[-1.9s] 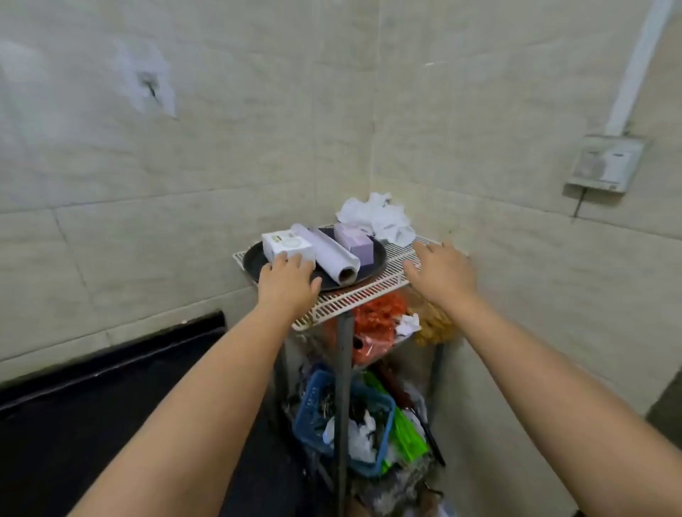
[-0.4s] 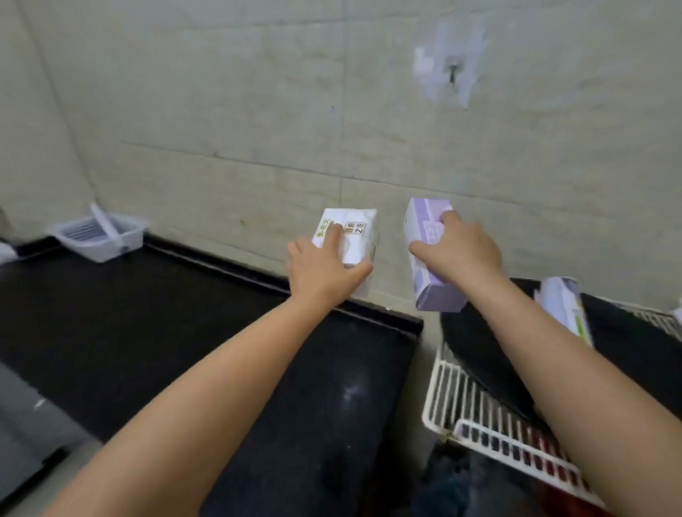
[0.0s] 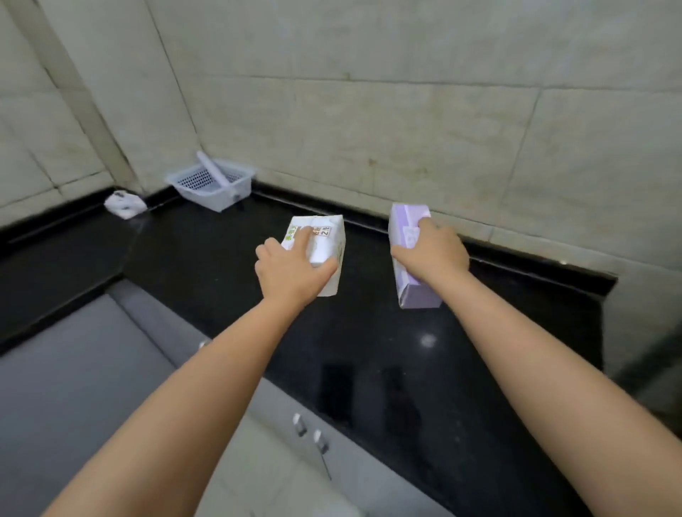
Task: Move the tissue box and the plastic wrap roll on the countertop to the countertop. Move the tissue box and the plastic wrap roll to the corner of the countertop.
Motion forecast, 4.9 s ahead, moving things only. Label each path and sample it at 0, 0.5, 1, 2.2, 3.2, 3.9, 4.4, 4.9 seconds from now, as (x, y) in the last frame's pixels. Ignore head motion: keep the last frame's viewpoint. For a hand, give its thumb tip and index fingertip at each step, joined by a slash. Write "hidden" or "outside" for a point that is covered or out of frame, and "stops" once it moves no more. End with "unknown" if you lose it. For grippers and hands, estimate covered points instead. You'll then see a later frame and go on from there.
neat white tissue pack: (315, 252) (316, 270) (322, 271) hidden (321, 276) (321, 276) (321, 268) (204, 231)
purple cardboard box: (413, 256) (385, 288) (385, 287) (388, 288) (388, 288) (388, 288) (385, 287) (263, 246)
thick plastic wrap roll: hidden hidden hidden outside (473, 311) (410, 352) (411, 333) hidden
printed plastic wrap paper sleeve: hidden hidden hidden outside (473, 311) (410, 352) (411, 333) hidden
left hand: (326, 255)/(303, 228) (322, 272)/(311, 253) (335, 286)/(329, 267) outside (388, 338)/(360, 331) (318, 309)/(310, 288) (333, 292)/(319, 264) (218, 253)/(202, 231)
right hand: (394, 246)/(417, 229) (370, 280)/(386, 272) (375, 284)/(394, 271) outside (461, 340)/(485, 317) (386, 338)/(422, 322) (368, 293)/(390, 275) (249, 253)/(266, 233)

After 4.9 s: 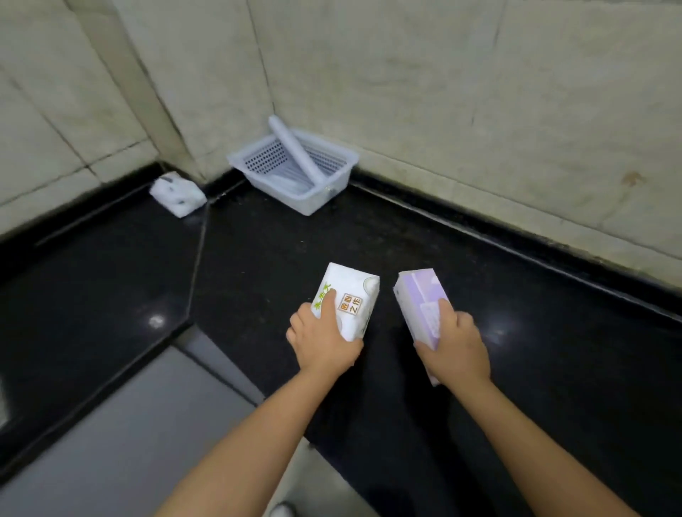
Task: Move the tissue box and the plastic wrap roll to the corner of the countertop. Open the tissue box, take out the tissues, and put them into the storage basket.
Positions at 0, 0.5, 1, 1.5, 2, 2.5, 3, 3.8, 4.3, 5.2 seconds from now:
neat white tissue pack: (345, 305) (93, 274) (89, 237) (86, 226) stops
purple cardboard box: (425, 318) (215, 277) (173, 256) (155, 239) (158, 204) (198, 167) (187, 156) (173, 116) (157, 124) (165, 139)
thick bundle of clear zip bags: hidden hidden hidden hidden hidden hidden hidden (216, 138) (201, 153) (182, 144)
left hand: (359, 334)/(327, 287) (113, 294)/(77, 268) (109, 249)/(78, 234) (138, 238)/(137, 245) (162, 214)/(166, 181) (191, 189)/(198, 148) (184, 177)/(190, 138) (167, 144)/(164, 106) (155, 146)/(151, 114) (169, 159)/(174, 132)
right hand: (417, 343)/(439, 302) (198, 294)/(219, 263) (164, 271)/(176, 241) (143, 267)/(164, 235) (161, 211)/(184, 182) (205, 167)/(228, 145) (253, 146)/(238, 146) (180, 166)/(189, 161) (201, 148)/(200, 120) (187, 146)/(188, 155)

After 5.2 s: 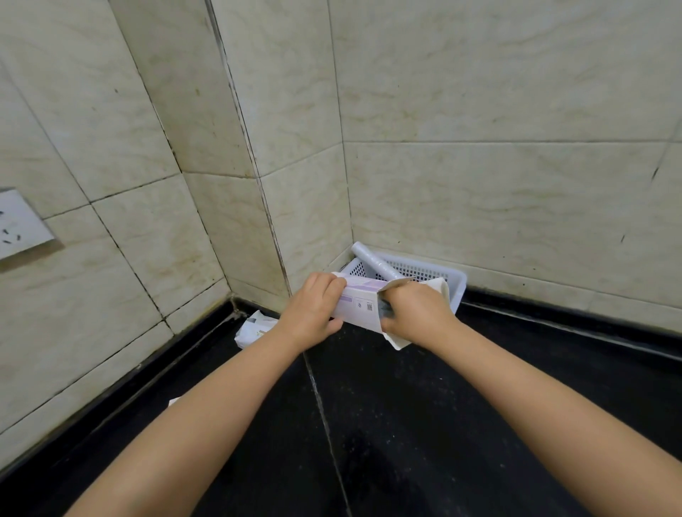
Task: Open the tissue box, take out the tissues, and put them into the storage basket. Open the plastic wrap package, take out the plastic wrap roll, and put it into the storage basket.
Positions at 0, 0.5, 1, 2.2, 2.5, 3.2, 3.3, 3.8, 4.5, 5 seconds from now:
purple cardboard box: (352, 302) (343, 327) (346, 335) (344, 370) stops
thick bundle of clear zip bags: (387, 307) (405, 329) (407, 345) (367, 302) (368, 305) (375, 306) stops
left hand: (332, 317)/(335, 286) (333, 337)/(336, 301) (329, 342)/(340, 309) (327, 372)/(338, 347) (329, 373)/(340, 347) (498, 389)/(499, 369) (584, 422)/(585, 397) outside outside outside
right hand: (379, 306)/(390, 318) (408, 344)/(416, 332) (422, 364)/(412, 327) (389, 318)/(388, 317) (386, 319)/(392, 317) (587, 418)/(586, 406) outside unknown

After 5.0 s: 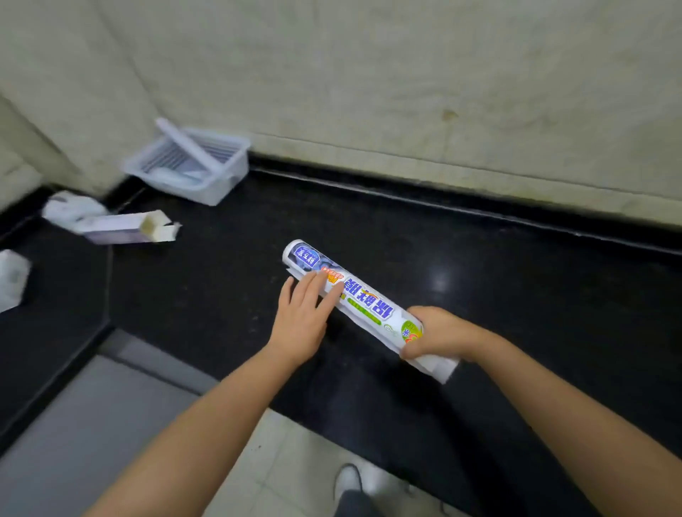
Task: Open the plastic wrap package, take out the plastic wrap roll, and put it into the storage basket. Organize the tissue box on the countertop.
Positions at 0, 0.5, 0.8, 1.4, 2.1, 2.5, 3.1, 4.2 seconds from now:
neat white tissue pack: (10, 279) (10, 279) (10, 279) (10, 279) (10, 279) (10, 279) (10, 279) outside
crumpled white tissue pack: (70, 210) (70, 210) (70, 210) (70, 210) (70, 210) (70, 210) (70, 210) (51, 223)
thick plastic wrap roll: (368, 309) (103, 303) (115, 274) (144, 255) (159, 254) (113, 179) (181, 153) (183, 154)
printed plastic wrap paper sleeve: (368, 309) (116, 304) (132, 278) (162, 266) (170, 261) (174, 267) stops
left hand: (303, 352)/(329, 305) (87, 342)/(94, 306) (115, 281)/(122, 254) (136, 261)/(146, 239) (98, 264)/(102, 242) (71, 196)/(65, 186) (139, 192)/(146, 169) outside
right hand: (399, 357)/(402, 337) (158, 316)/(155, 279) (154, 282)/(158, 256) (171, 263)/(178, 244) (151, 259)/(151, 238) (123, 196)/(126, 182) (181, 164)/(192, 150) (67, 225)/(71, 225)

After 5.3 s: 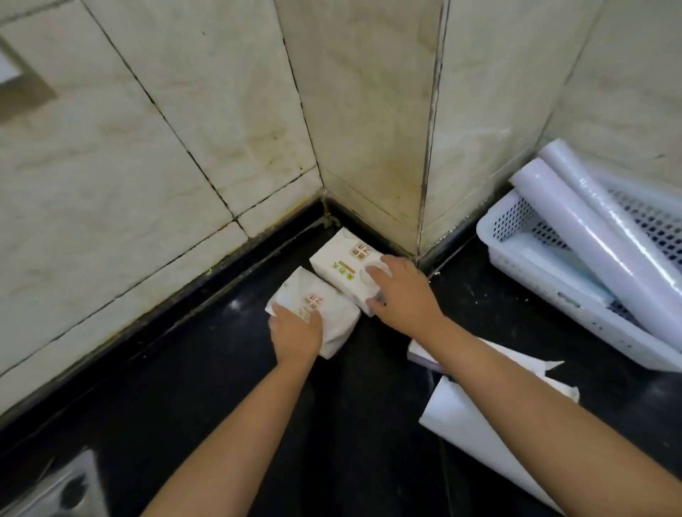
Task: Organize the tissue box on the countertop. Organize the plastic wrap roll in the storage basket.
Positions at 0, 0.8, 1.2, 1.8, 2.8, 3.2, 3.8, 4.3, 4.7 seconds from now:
neat white tissue pack: (351, 267) (361, 255) stops
crumpled white tissue pack: (314, 309) (321, 284) stops
thick bundle of clear zip bags: (556, 269) (556, 269) (556, 269) (543, 263) (670, 289) (657, 274) (669, 299) outside (680, 282)
thin bundle of clear zip bags: hidden hidden hidden hidden (576, 281) (586, 275) (558, 277) (557, 288) (559, 285)
left hand: (312, 307)/(272, 304) (404, 347)/(400, 312) (506, 263)/(504, 244) (499, 272)/(519, 235) (569, 260)/(568, 255) (610, 215)/(631, 228) (536, 267)/(548, 246) (580, 287)/(549, 271) (539, 264)/(539, 273)
right hand: (368, 296)/(367, 264) (513, 347)/(507, 328) (616, 274)/(592, 269) (536, 277)/(548, 262) (650, 288)/(645, 275) (628, 282)/(630, 267) (641, 312)/(643, 300) (666, 294)/outside (649, 285)/(658, 280)

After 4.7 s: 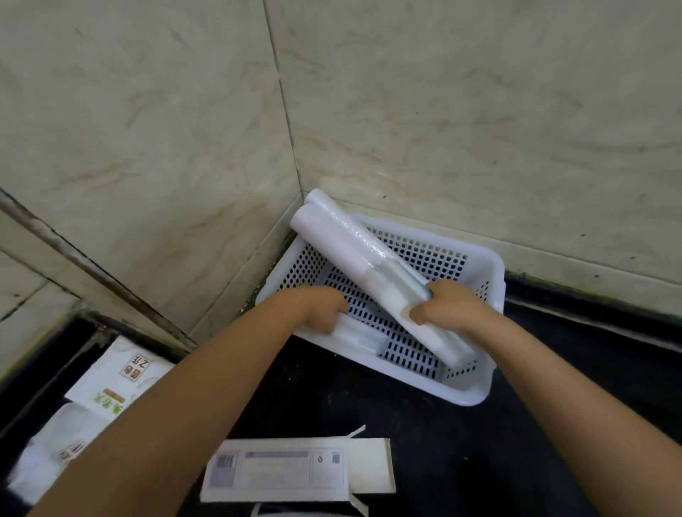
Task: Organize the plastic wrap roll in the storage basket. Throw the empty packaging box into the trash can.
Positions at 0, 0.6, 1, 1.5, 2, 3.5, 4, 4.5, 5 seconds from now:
purple cardboard box: (286, 469) (286, 469) (286, 469) (286, 469) (286, 469) (301, 471) (363, 491) hidden hidden
thick plastic wrap roll: (362, 269) (362, 269) (362, 269) (368, 272) (372, 238) (379, 213) (379, 213) (379, 213) hidden
printed plastic wrap paper sleeve: (298, 512) (298, 512) (298, 512) (298, 512) (298, 512) (298, 512) outside hidden hidden
thick bundle of clear zip bags: (420, 311) (348, 329) (351, 332) (345, 324) (345, 324) (345, 324) (345, 324) hidden hidden
left hand: (327, 321)/(334, 327) (320, 307)/(329, 298) (321, 310)/(330, 297) (315, 289)/(322, 284) (321, 260)/(327, 242) (325, 449)/(321, 390) outside/(346, 454) unknown
right hand: (405, 317)/(411, 310) (352, 332)/(355, 341) (391, 343)/(387, 353) (397, 306)/(405, 283) (399, 272)/(412, 245) (406, 465)/(397, 445) outside unknown

